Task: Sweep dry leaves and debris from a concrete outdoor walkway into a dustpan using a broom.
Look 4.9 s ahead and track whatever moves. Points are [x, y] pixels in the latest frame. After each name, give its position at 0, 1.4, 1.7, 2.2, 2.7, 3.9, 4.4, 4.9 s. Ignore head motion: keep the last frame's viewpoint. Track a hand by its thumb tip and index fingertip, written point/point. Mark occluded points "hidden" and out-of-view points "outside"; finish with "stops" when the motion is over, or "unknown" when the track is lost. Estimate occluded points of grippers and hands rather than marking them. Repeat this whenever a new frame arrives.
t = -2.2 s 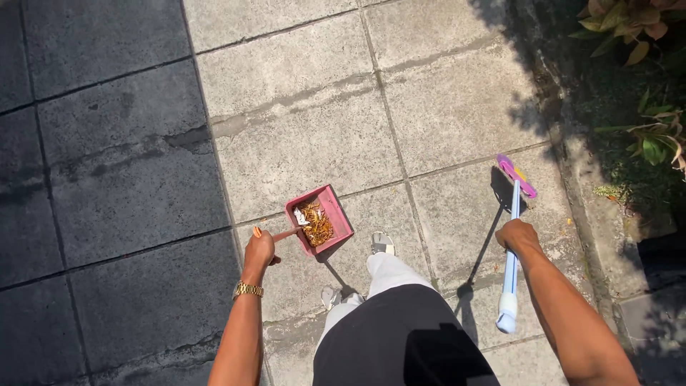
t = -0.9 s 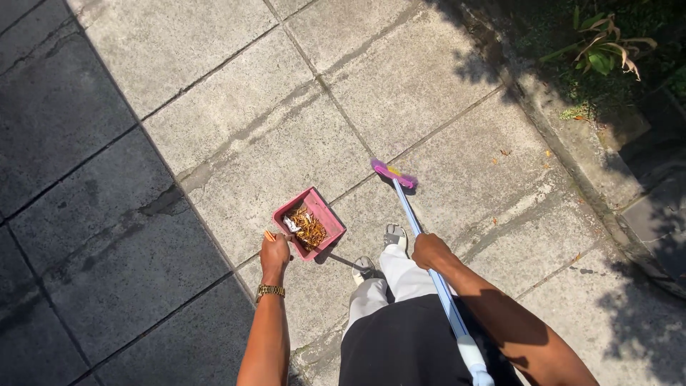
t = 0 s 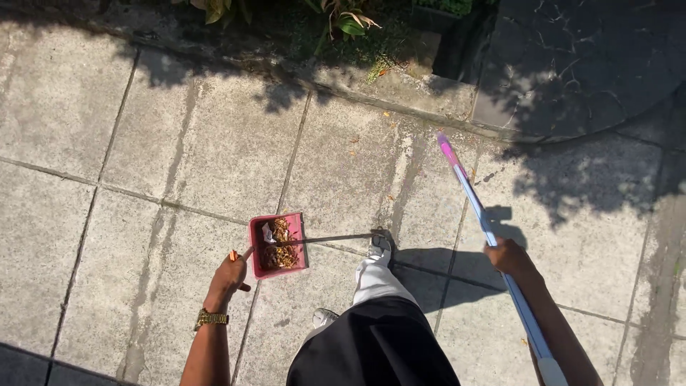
pink long-handled dustpan: [277, 246] [308, 157] [293, 156] [307, 182] [310, 222] [197, 256] [175, 259] [193, 238]
purple broom with blue handle: [482, 220] [453, 231] [410, 238] [401, 221] [492, 308] [314, 250] [302, 282] [356, 309]
left hand: [239, 261]/[251, 248] [262, 154]/[259, 170] [265, 152]/[257, 167] [268, 174]/[264, 179] [242, 216]/[242, 224] [145, 269]/[154, 277] [126, 255]/[139, 259] [169, 232]/[172, 231]
right hand: [482, 250]/[488, 249] [449, 251]/[456, 252] [413, 243]/[416, 253] [415, 252]/[413, 246] [483, 320]/[485, 331] [319, 279]/[323, 275] [315, 304]/[323, 301] [363, 336]/[365, 328]

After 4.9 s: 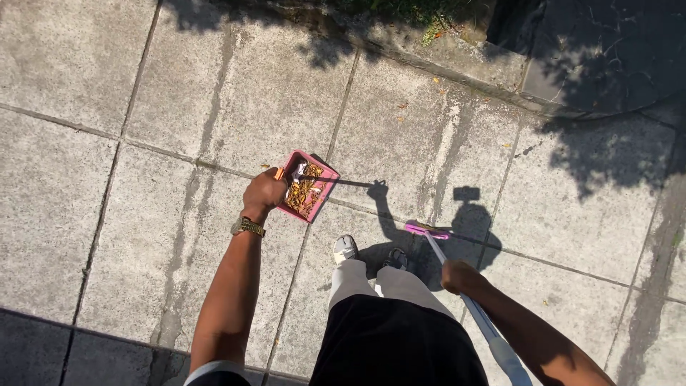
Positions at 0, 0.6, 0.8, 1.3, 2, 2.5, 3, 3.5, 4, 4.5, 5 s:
pink long-handled dustpan: [307, 187] [305, 189] [303, 189] [284, 207] [292, 206] [287, 200] [315, 130] [378, 41] [462, 28] [473, 35] [475, 31]
purple broom with blue handle: [447, 265] [433, 226] [454, 195] [362, 142] [356, 128] [356, 168] [450, 121] [536, 147] [566, 155] [614, 135] [607, 123]
left hand: [287, 179]/[280, 179] [263, 183]/[256, 177] [241, 208]/[245, 216] [246, 267]/[258, 270] [262, 258]/[273, 260] [265, 256]/[277, 258] [265, 160]/[275, 172] [339, 17]/[331, 40] outside/[401, 4] outside/[425, 2] outside/[424, 1]
right hand: [458, 289]/[457, 282] [444, 249]/[441, 234] [460, 217]/[463, 203] [375, 156]/[373, 147] [374, 141]/[371, 132] [381, 169]/[361, 162] [478, 142]/[468, 128] [533, 173]/[532, 178] [556, 164]/[558, 170] [613, 149]/[611, 156] [615, 143]/[611, 140]

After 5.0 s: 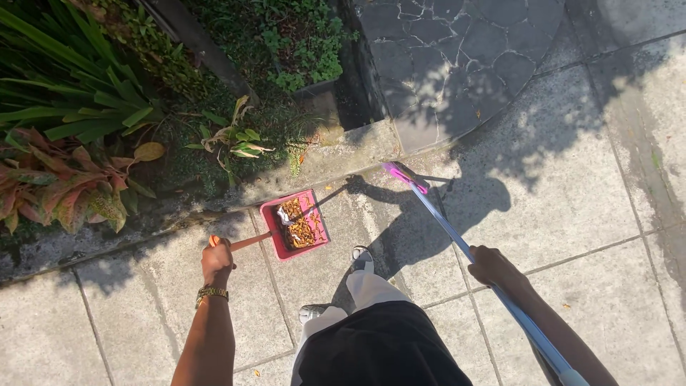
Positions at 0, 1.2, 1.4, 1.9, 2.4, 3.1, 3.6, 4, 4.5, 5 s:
pink long-handled dustpan: [294, 225] [275, 241] [270, 243] [236, 254] [227, 256] [197, 276] [197, 273] [197, 280] [209, 274] [217, 269]
purple broom with blue handle: [457, 240] [365, 259] [396, 264] [366, 260] [358, 268] [297, 282] [360, 236] [330, 217] [331, 197] [339, 193]
left hand: [223, 239]/[229, 250] [234, 245]/[245, 249] [218, 255]/[227, 263] [194, 263]/[203, 264] [172, 272]/[185, 283] [161, 287]/[167, 283] [140, 292]/[156, 293] [159, 301]/[170, 297] [170, 291]/[180, 286] [185, 295]/[191, 287]
right hand: [472, 267]/[471, 253] [387, 281]/[385, 274] [415, 287]/[414, 273] [373, 278]/[379, 275] [368, 288]/[372, 272] [304, 292]/[310, 291] [370, 260]/[376, 243] [353, 234]/[353, 229] [353, 211]/[351, 202] [365, 212]/[360, 200]

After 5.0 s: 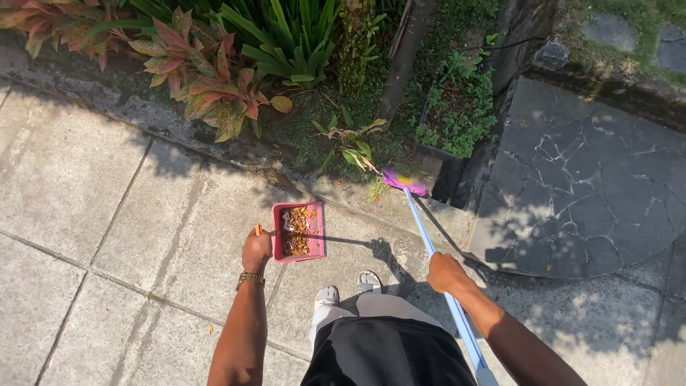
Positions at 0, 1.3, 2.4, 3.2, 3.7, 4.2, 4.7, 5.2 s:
pink long-handled dustpan: [297, 232] [261, 257] [246, 250] [247, 239] [243, 248] [231, 262] [230, 260] [229, 268]
purple broom with blue handle: [430, 249] [368, 227] [280, 164] [301, 139] [296, 164] [300, 139] [283, 153] [271, 202]
left hand: [264, 234]/[267, 230] [210, 273]/[220, 279] [210, 283]/[223, 286] [224, 260]/[234, 260] [218, 277]/[227, 281] [203, 295]/[215, 295] [208, 291]/[223, 291] [204, 321]/[222, 321]
right hand: [443, 280]/[442, 267] [373, 243]/[373, 230] [291, 169]/[293, 165] [315, 141]/[307, 136] [307, 171]/[298, 161] [312, 139]/[310, 139] [293, 156]/[289, 152] [279, 206]/[277, 199]

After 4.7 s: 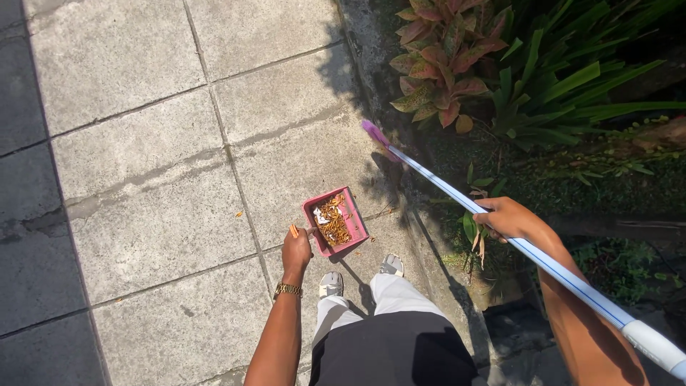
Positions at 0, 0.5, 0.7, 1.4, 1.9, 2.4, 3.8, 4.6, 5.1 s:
pink long-handled dustpan: [334, 222] [328, 227] [314, 230] [286, 231] [281, 229] [275, 228] [263, 242] [264, 250] [276, 256]
purple broom with blue handle: [467, 204] [420, 230] [388, 212] [392, 244] [385, 247] [358, 270] [401, 296] [369, 300] [346, 298]
left hand: [302, 229]/[306, 236] [279, 246]/[286, 257] [259, 254]/[270, 261] [250, 242]/[255, 243] [256, 228]/[261, 228] [263, 223]/[266, 221] [233, 237]/[241, 245] [249, 249]/[253, 251] [261, 253]/[262, 255]
right hand: [477, 218]/[471, 206] [426, 244]/[423, 230] [395, 226]/[396, 218] [399, 270]/[403, 250] [388, 263]/[392, 261] [361, 294]/[363, 288] [408, 316]/[413, 318] [370, 317]/[375, 311] [348, 311]/[351, 307]

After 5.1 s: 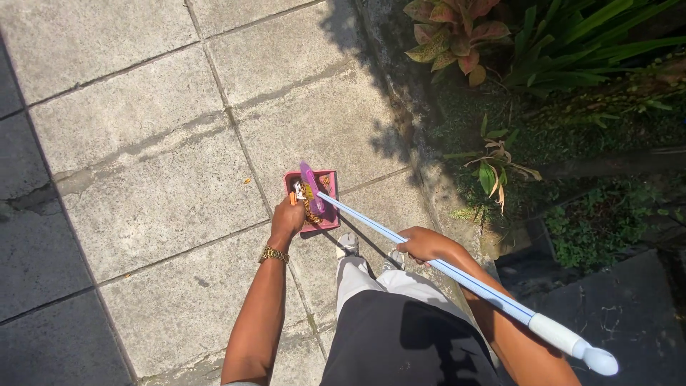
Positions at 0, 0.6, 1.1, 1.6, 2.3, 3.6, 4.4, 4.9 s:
pink long-handled dustpan: [314, 204] [344, 228] [368, 251] [366, 259] [325, 302] [294, 328] [306, 329] outside
purple broom with blue handle: [394, 237] [519, 256] [570, 292] [570, 313] [456, 273] [442, 301] [434, 294] [364, 255]
left hand: [300, 201]/[298, 204] [295, 236]/[294, 237] [323, 257]/[323, 260] [323, 277]/[325, 282] [283, 319]/[288, 319] [273, 339]/[273, 331] outside outside
right hand: [399, 249]/[398, 247] [536, 287]/[534, 284] [580, 316]/[578, 307] [584, 331]/[572, 316] [468, 295]/[467, 289] [456, 320]/[452, 306] [442, 304]/[453, 301] [380, 267]/[385, 261]

